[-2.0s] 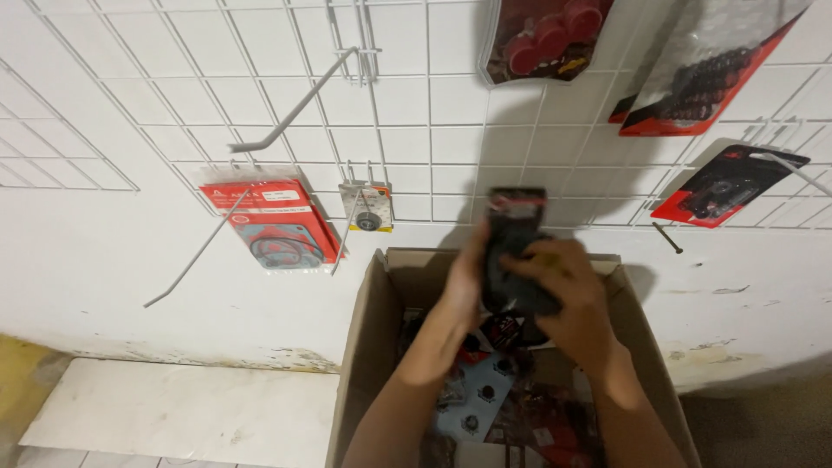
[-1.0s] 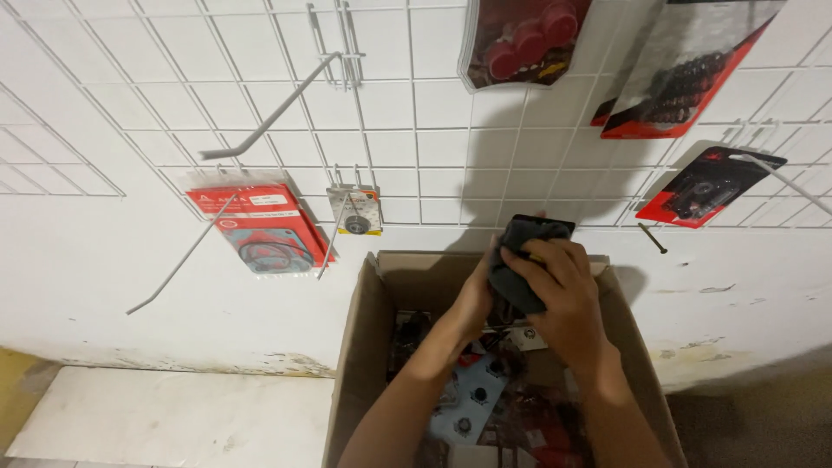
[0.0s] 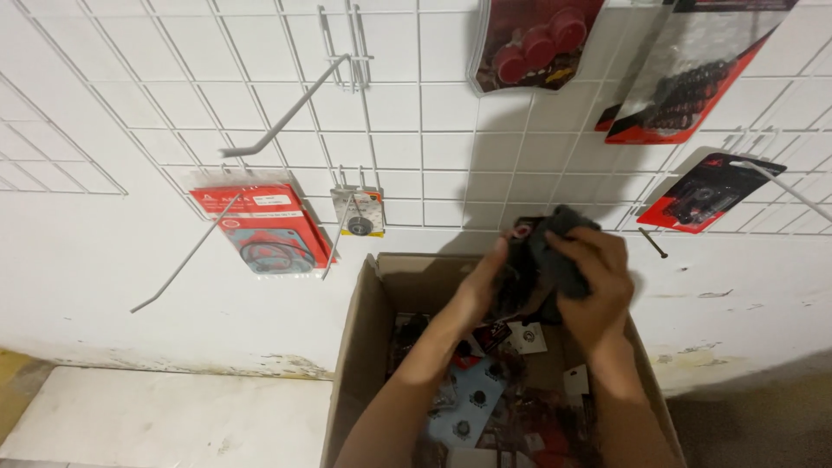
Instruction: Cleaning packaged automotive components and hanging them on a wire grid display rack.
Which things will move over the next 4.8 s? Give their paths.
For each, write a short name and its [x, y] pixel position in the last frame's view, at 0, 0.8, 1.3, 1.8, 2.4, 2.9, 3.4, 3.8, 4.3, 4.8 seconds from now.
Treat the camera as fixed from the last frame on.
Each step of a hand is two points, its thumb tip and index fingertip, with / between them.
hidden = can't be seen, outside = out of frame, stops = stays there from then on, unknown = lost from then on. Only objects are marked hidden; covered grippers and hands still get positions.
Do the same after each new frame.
black and red blister pack with white back: [520, 270] [532, 273] [521, 272] [527, 280] [501, 268] [507, 280] [505, 273] [512, 273] [518, 274] [510, 272]
dark gray cleaning cloth: [562, 254] [522, 269] [566, 248] [537, 269] [488, 298] [526, 258] [541, 257] [541, 251] [513, 274] [540, 258]
left hand: [502, 236]/[514, 236] [476, 245]/[514, 241] [515, 236]/[528, 222] [513, 231]/[531, 218] [458, 221]/[508, 232] [488, 201]/[507, 216] [473, 219]/[486, 232] [493, 224]/[507, 232] [489, 235]/[518, 240] [484, 233]/[514, 240]
right hand: [555, 267]/[541, 240] [523, 280]/[509, 258] [558, 277]/[550, 242] [540, 279]/[530, 254] [493, 321]/[476, 302] [526, 262]/[528, 223] [535, 276]/[523, 237] [540, 262]/[530, 232] [519, 276]/[507, 252] [532, 259]/[525, 240]

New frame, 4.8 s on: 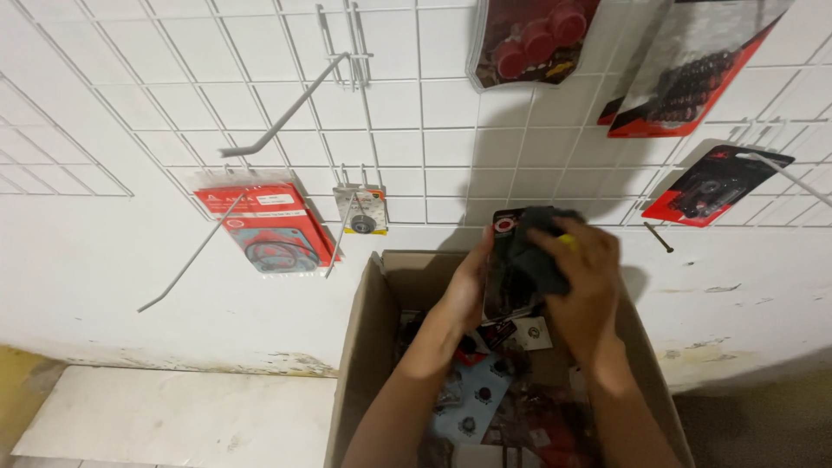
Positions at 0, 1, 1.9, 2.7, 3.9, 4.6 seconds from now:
black and red blister pack with white back: [511, 266] [515, 257] [448, 236] [501, 251] [487, 243] [487, 248]
dark gray cleaning cloth: [539, 252] [516, 265] [510, 283] [523, 289] [523, 264] [510, 300]
left hand: [484, 228]/[515, 235] [472, 212]/[495, 223] [399, 213]/[446, 190] [481, 249]/[512, 223] [440, 204]/[486, 207] [441, 197]/[504, 211]
right hand: [531, 253]/[525, 234] [519, 268]/[505, 251] [516, 309]/[499, 272] [516, 294]/[518, 261] [527, 269]/[514, 247] [517, 305]/[499, 283]

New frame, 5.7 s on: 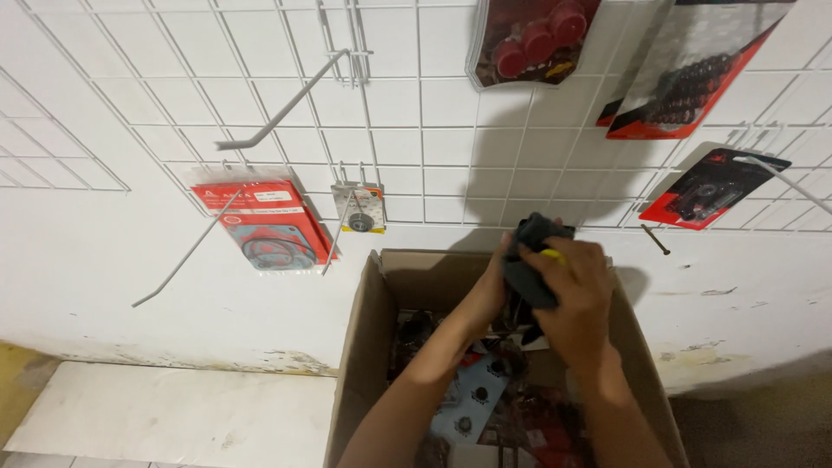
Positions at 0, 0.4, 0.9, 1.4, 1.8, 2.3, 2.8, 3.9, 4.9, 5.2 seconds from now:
black and red blister pack with white back: [530, 270] [519, 270] [481, 242] [469, 242] [521, 267] [517, 236] [487, 252] [508, 262] [520, 271] [522, 280]
dark gray cleaning cloth: [530, 265] [551, 251] [532, 279] [543, 274] [548, 256] [543, 276] [504, 259] [552, 231] [548, 243] [535, 247]
left hand: [519, 206]/[534, 222] [507, 216]/[511, 231] [422, 202]/[471, 200] [406, 213]/[455, 191] [517, 214]/[523, 200] [501, 226]/[509, 233] [469, 205]/[514, 222] [467, 230]/[480, 223] [489, 214]/[501, 217] [487, 235]/[511, 228]
right hand: [534, 267]/[526, 252] [553, 266]/[540, 242] [533, 289]/[526, 260] [539, 285]/[532, 253] [533, 260]/[537, 245] [576, 245]/[595, 224] [466, 306]/[496, 234] [558, 274]/[540, 247] [561, 272]/[535, 223] [557, 276]/[531, 222]

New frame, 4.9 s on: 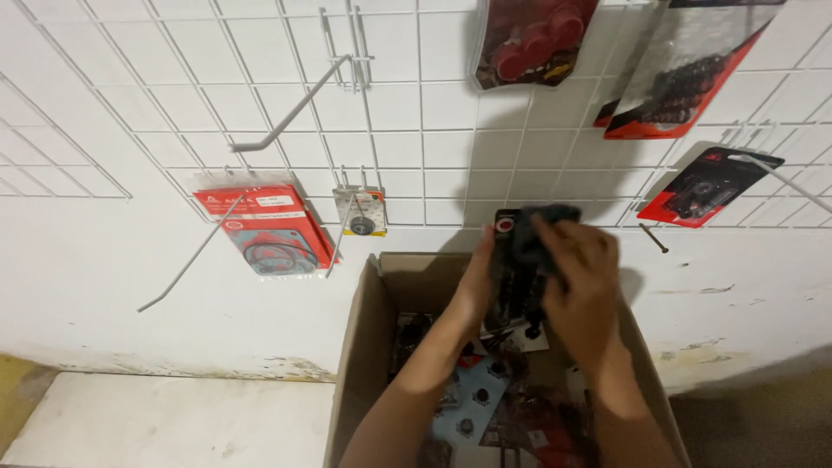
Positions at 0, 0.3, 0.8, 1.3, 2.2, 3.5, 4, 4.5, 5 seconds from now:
black and red blister pack with white back: [516, 269] [518, 279] [524, 271] [512, 277] [490, 249] [518, 257] [484, 237] [466, 232] [489, 239]
dark gray cleaning cloth: [542, 241] [530, 245] [556, 232] [512, 253] [538, 267] [534, 271] [511, 270] [486, 277] [500, 274]
left hand: [485, 213]/[497, 217] [483, 235]/[506, 228] [484, 222]/[503, 223] [468, 230]/[485, 224] [441, 203]/[476, 195] [495, 258]/[522, 235] [436, 212]/[496, 197] [426, 203]/[474, 196] [455, 217]/[500, 206]
right hand: [556, 269]/[529, 221] [551, 273]/[525, 220] [561, 267]/[547, 210] [540, 283]/[507, 231] [547, 286]/[520, 248] [524, 282]/[527, 250] [513, 290]/[502, 253] [473, 295]/[475, 277] [487, 278]/[497, 270]

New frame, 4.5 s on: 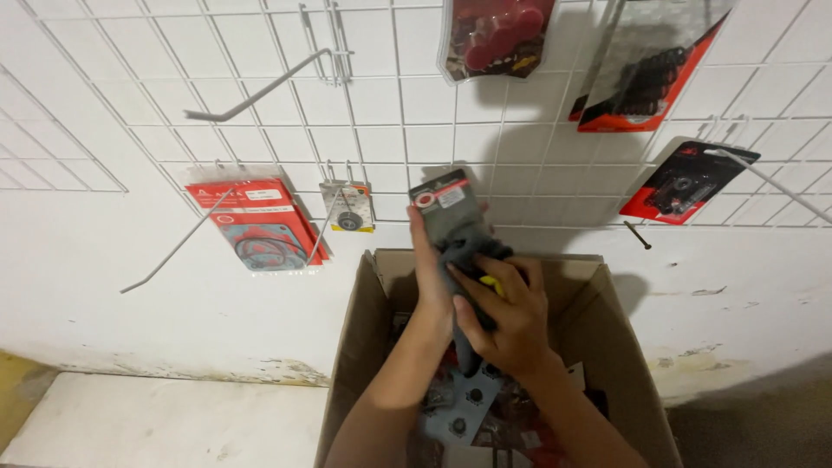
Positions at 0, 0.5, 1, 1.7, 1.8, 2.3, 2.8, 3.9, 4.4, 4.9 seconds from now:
black and red blister pack with white back: [454, 231] [475, 238] [522, 278] [517, 292] [512, 297] [514, 296] [518, 302] [500, 294] [496, 296] [492, 288]
dark gray cleaning cloth: [473, 276] [487, 273] [536, 236] [525, 264] [537, 257] [508, 279] [528, 260] [525, 260] [562, 287] [512, 285]
left hand: [413, 201]/[463, 197] [440, 214]/[488, 207] [526, 222]/[545, 239] [493, 239]/[517, 237] [485, 248]/[508, 246] [485, 250]/[496, 252] [493, 246]/[496, 244] [469, 250]/[476, 248] [481, 267]/[478, 248] [487, 279]/[489, 269]
right hand: [460, 293]/[463, 275] [474, 277]/[484, 269] [515, 238]/[525, 220] [496, 285]/[511, 241] [516, 271]/[523, 241] [526, 286]/[495, 265] [546, 274]/[513, 234] [533, 283]/[502, 258] [532, 267]/[534, 247] [492, 297]/[499, 275]

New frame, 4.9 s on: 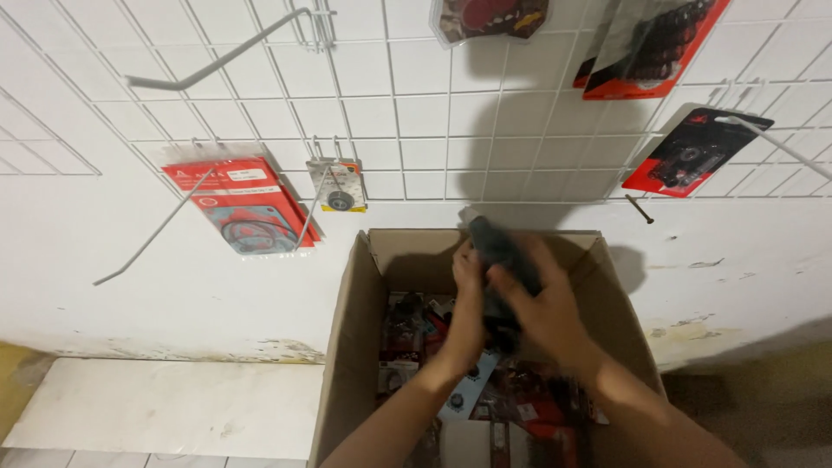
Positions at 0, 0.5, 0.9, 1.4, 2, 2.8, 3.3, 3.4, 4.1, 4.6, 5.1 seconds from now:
black and red blister pack with white back: [484, 266] [480, 276] [482, 278] [491, 294] [484, 275] [442, 270] [454, 277] [479, 288] [491, 289] [507, 302] [482, 299]
dark gray cleaning cloth: [504, 264] [467, 332] [478, 334] [521, 261] [487, 304] [481, 314] [487, 304] [504, 287] [535, 265] [501, 276] [500, 275]
left hand: [478, 258]/[480, 247] [463, 258]/[488, 261] [470, 260]/[489, 264] [488, 267]/[497, 272] [487, 271]/[492, 275] [482, 267]/[493, 268] [482, 272]/[497, 272] [486, 272]/[502, 272] [485, 270]/[507, 270] [493, 271]/[514, 280] [494, 276]/[510, 282]
right hand: [484, 277]/[491, 254] [488, 330]/[453, 313] [507, 329]/[471, 327] [520, 276]/[502, 250] [505, 321]/[476, 309] [503, 333]/[474, 315] [496, 324]/[475, 306] [511, 306]/[487, 294] [532, 277]/[525, 258] [520, 297]/[495, 274] [512, 298]/[492, 295]

